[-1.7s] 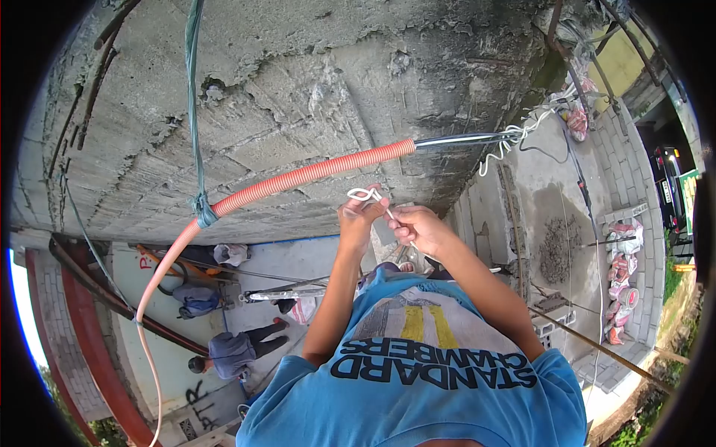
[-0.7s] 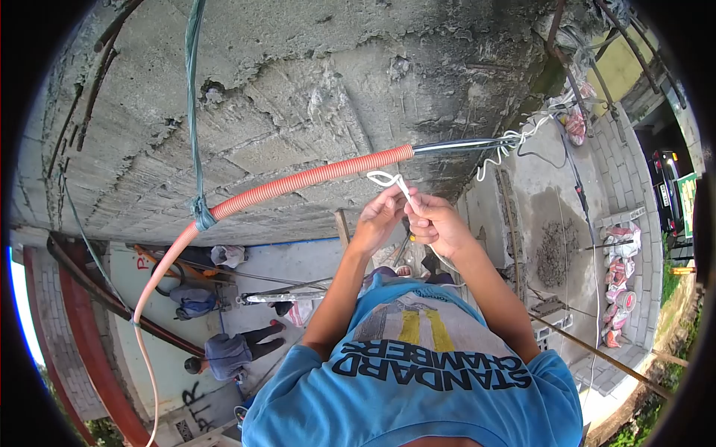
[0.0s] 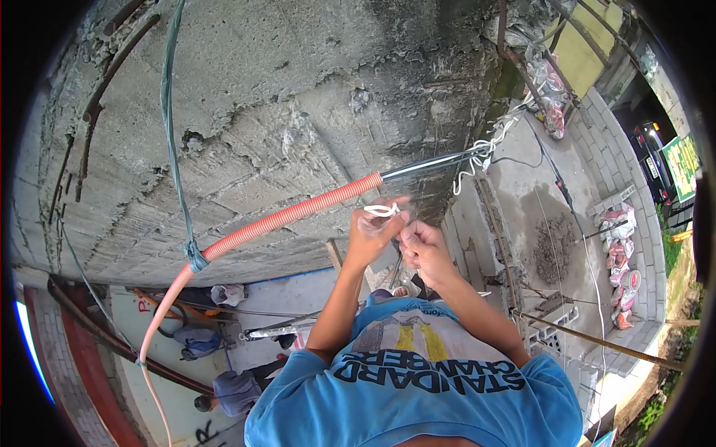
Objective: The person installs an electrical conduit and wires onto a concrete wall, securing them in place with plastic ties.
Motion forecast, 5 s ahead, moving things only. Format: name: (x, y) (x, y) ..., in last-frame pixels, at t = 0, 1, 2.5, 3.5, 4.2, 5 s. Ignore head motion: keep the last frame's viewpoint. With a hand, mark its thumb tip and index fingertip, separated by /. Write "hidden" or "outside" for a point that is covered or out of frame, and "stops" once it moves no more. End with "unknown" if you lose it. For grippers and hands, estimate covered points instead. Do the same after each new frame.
white wire with looped end: (395, 215) (392, 267) (451, 246) (416, 213) (420, 208) (411, 211)
left hand: (404, 219)/(406, 208) (394, 278)/(395, 265) (449, 227)/(453, 242) (406, 201)/(401, 219) (391, 225)/(389, 190) (421, 220)/(416, 200)
right hand: (404, 229)/(403, 240) (407, 265)/(405, 285) (461, 251)/(454, 270) (429, 224)/(429, 230) (431, 212)/(429, 227) (418, 224)/(411, 240)

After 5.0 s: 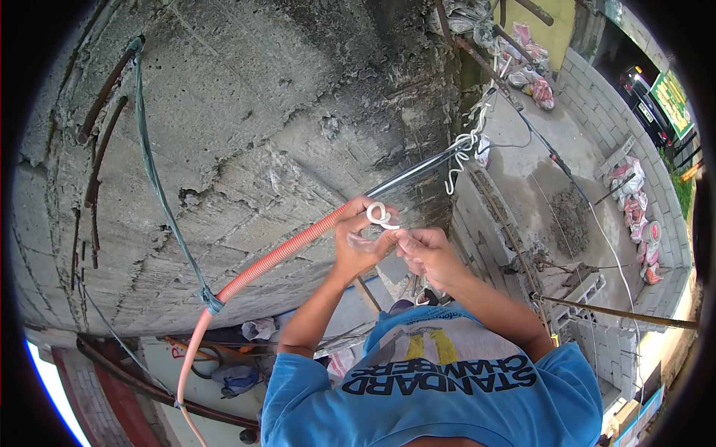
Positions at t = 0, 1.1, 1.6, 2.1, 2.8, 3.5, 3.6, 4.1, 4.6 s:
white wire with looped end: (392, 226) (373, 292) (361, 273) (357, 244) (315, 267) (403, 247) (399, 243) (392, 253) (381, 258)
left hand: (402, 233)/(394, 215) (389, 290)/(391, 268) (362, 284)/(357, 256) (366, 249)/(363, 237) (238, 242)/(248, 216) (396, 243)/(408, 233) (391, 243)/(405, 225) (386, 249)/(381, 209) (363, 266)/(372, 243)
right hand: (400, 237)/(398, 254) (389, 288)/(389, 308) (374, 291)/(385, 307) (367, 255)/(355, 269) (407, 268)/(408, 261) (416, 244)/(402, 263) (410, 243)/(399, 261) (404, 256)/(390, 271) (382, 264)/(376, 276)

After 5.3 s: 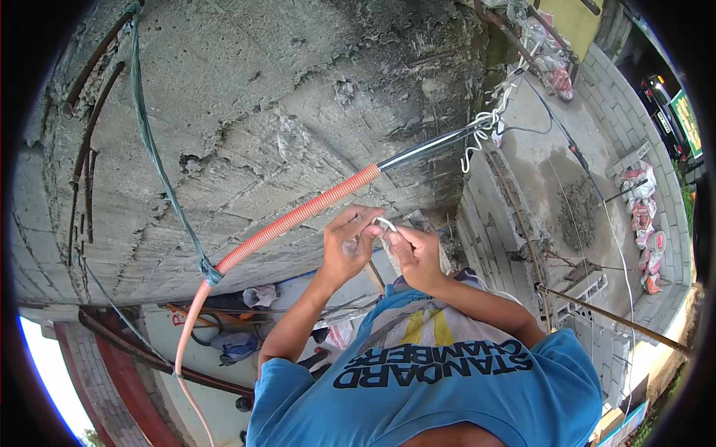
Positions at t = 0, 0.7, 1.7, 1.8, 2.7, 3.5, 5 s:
white wire with looped end: (392, 228) (421, 247) (436, 230) (443, 227) (460, 226) (414, 239) (414, 215)
left hand: (382, 227)/(381, 212) (377, 238)/(380, 225) (397, 254)/(398, 238) (398, 253)/(399, 237) (399, 227)/(411, 251) (393, 210)/(417, 240) (388, 196)/(395, 215)
right hand: (391, 236)/(387, 240) (390, 250)/(390, 226) (408, 237)/(408, 228) (413, 234)/(411, 230) (416, 246)/(411, 230) (415, 241)/(408, 232) (404, 223)/(408, 208)

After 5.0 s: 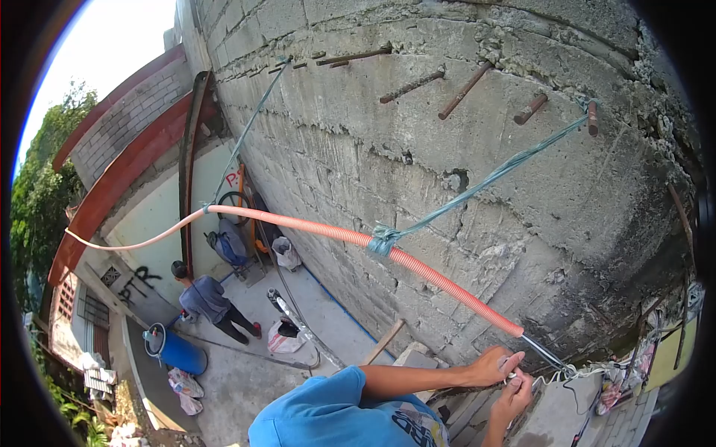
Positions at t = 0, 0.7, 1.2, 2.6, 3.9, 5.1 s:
white wire with looped end: (517, 379) (531, 375) (546, 383) (578, 368) hidden hidden
left hand: (522, 356)/(504, 366) (544, 350)/(519, 372) (553, 365)/(538, 372) (592, 335)/(578, 339) unknown
right hand: (516, 377)/(516, 372) (533, 380)/(537, 368) (549, 385)/(549, 374) (584, 359)/(572, 355) unknown

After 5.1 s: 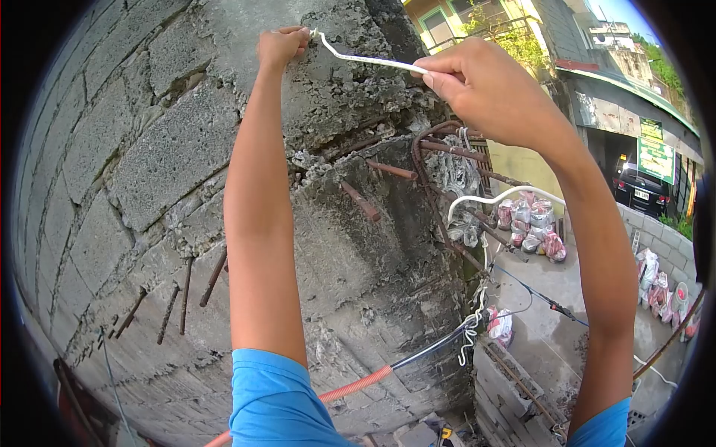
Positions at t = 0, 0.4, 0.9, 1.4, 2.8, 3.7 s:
white wire with looped end: (416, 69) (422, 116) (398, 156) (408, 159) (503, 137) (425, 62)
left hand: (305, 31)/(302, 31) (314, 37)/(305, 33) (317, 39)/(303, 41) (324, 33)/(309, 49) (349, 54)/(326, 58) (490, 67)/(482, 74)
right hand: (444, 79)/(447, 92) (447, 129)/(445, 132) (431, 189)/(426, 174) (441, 199)/(436, 176) (569, 204)/(559, 203) (575, 119)/(571, 110)

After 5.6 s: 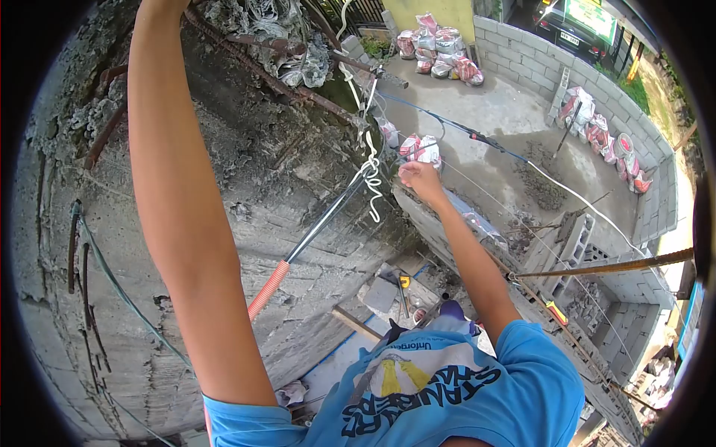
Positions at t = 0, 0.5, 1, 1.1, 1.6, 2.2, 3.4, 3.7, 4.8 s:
twisted white tie wire: (370, 171) (370, 171) (376, 175) (380, 178) (386, 181) (375, 166) (377, 174) (379, 177) (373, 181)
left hand: outside (390, 222)/(391, 213) (364, 179)/(364, 174) (366, 178)/(368, 173) (384, 189)/(376, 166) (374, 173)/(368, 158) (381, 184)/(376, 173) (382, 181)/(382, 177) (382, 194)/(374, 184)
right hand: (400, 175)/(399, 175) (385, 176)/(383, 175) (374, 192)/(373, 184) (378, 195)/(376, 190) (386, 199)/(390, 191) (393, 172)/(388, 158) (389, 168)/(379, 163) (396, 165)/(392, 157) (401, 181)/(399, 174)

